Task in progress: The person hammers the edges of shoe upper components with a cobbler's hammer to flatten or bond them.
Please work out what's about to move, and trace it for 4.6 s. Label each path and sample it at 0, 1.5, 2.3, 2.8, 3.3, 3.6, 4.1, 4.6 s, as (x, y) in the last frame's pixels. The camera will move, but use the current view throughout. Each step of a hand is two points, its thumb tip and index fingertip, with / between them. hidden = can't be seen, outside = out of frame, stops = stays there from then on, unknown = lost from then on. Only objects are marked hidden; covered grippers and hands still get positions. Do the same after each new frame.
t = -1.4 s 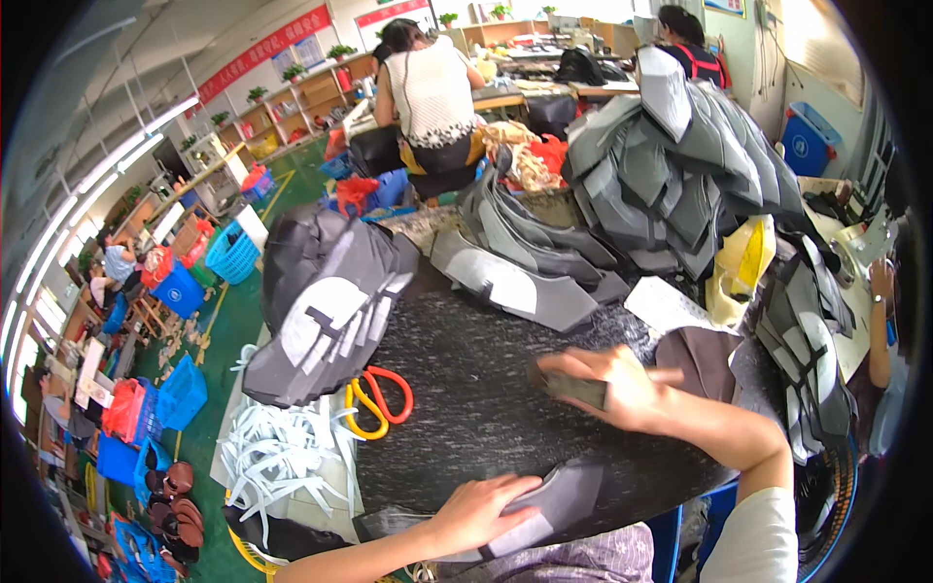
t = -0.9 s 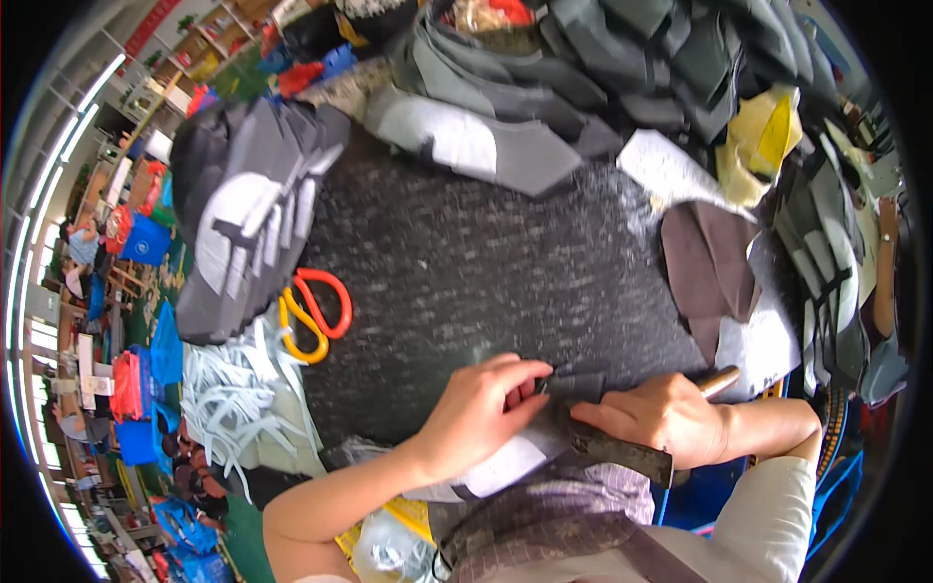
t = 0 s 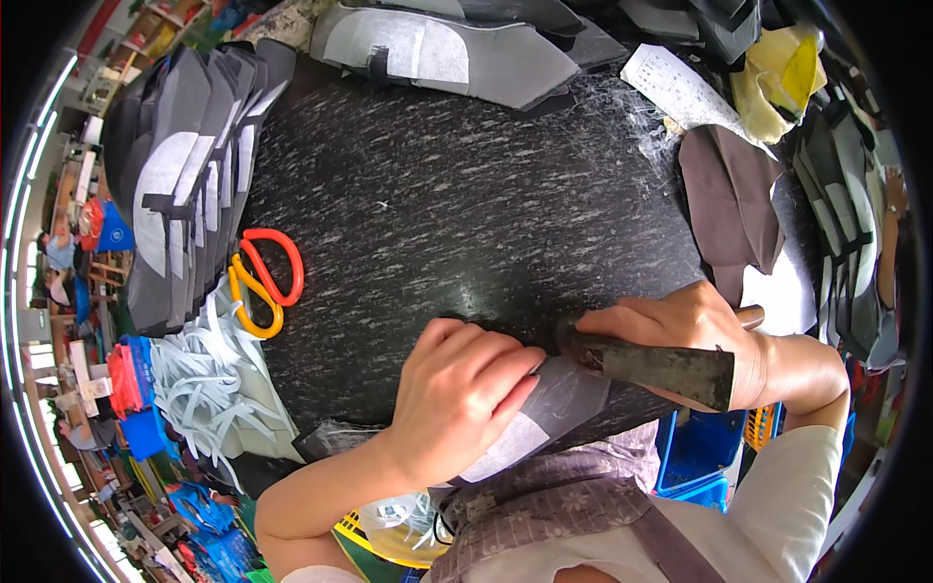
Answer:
cobbler's hammer with wooden handle: (663, 364) (575, 390) (610, 344) (579, 372) (547, 377) (525, 401) (484, 401) (470, 408)
grey shoe upper with white patch: (518, 426) (475, 450) (512, 416) (513, 420) (511, 431) (503, 444) (489, 451) (477, 450)
left hand: (528, 375)/(535, 355) (486, 414)/(485, 405) (501, 386)/(498, 361) (479, 408)/(476, 389) (456, 413)/(451, 398) (421, 421)/(415, 408) (398, 428)/(391, 405) (373, 424)/(361, 400)
right hand: (613, 375)/(586, 332) (553, 399)/(499, 387) (571, 376)/(536, 355) (538, 389)/(497, 367) (509, 400)/(465, 390) (491, 409)/(448, 395) (466, 413)/(412, 388) (453, 414)/(391, 396)

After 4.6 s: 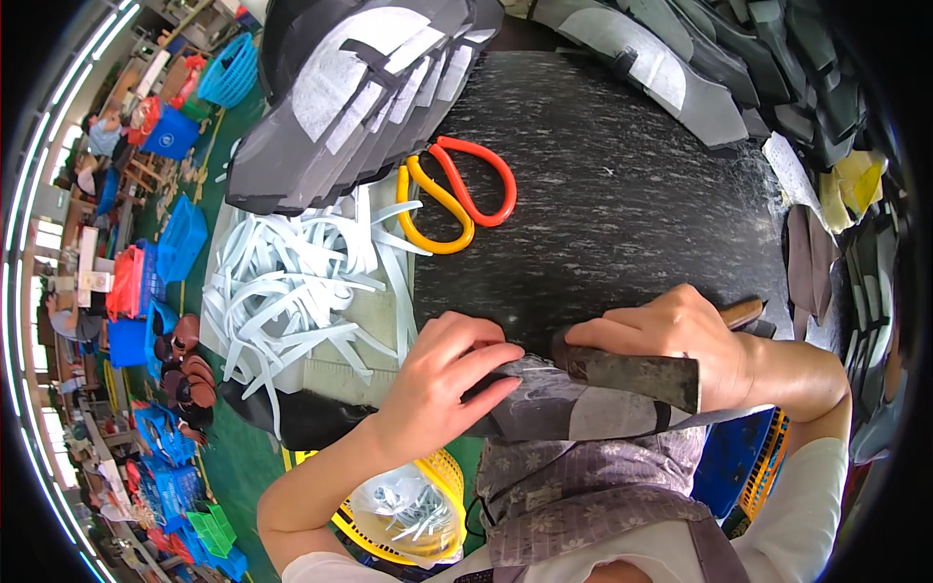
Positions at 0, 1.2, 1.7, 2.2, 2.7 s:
cobbler's hammer with wooden handle: (653, 367) (762, 190) (730, 79) (758, 158) (778, 400)
grey shoe upper with white patch: (634, 415) (579, 256) (329, 42) stops
grey shoe upper with white patch: (649, 66) (649, 66) (649, 66) outside (633, 397)
stack of grey shoe uppers: (685, 32) (685, 32) (650, 13) (649, 145) (711, 168)
left hand: (507, 384)/(516, 352) (515, 340)/(551, 263) (600, 112)/(650, 73) unknown
right hand: (623, 376)/(578, 347) (708, 182)/(714, 150) (680, 74)/(708, 57) (710, 139)/(726, 122) (744, 410)/(744, 378)

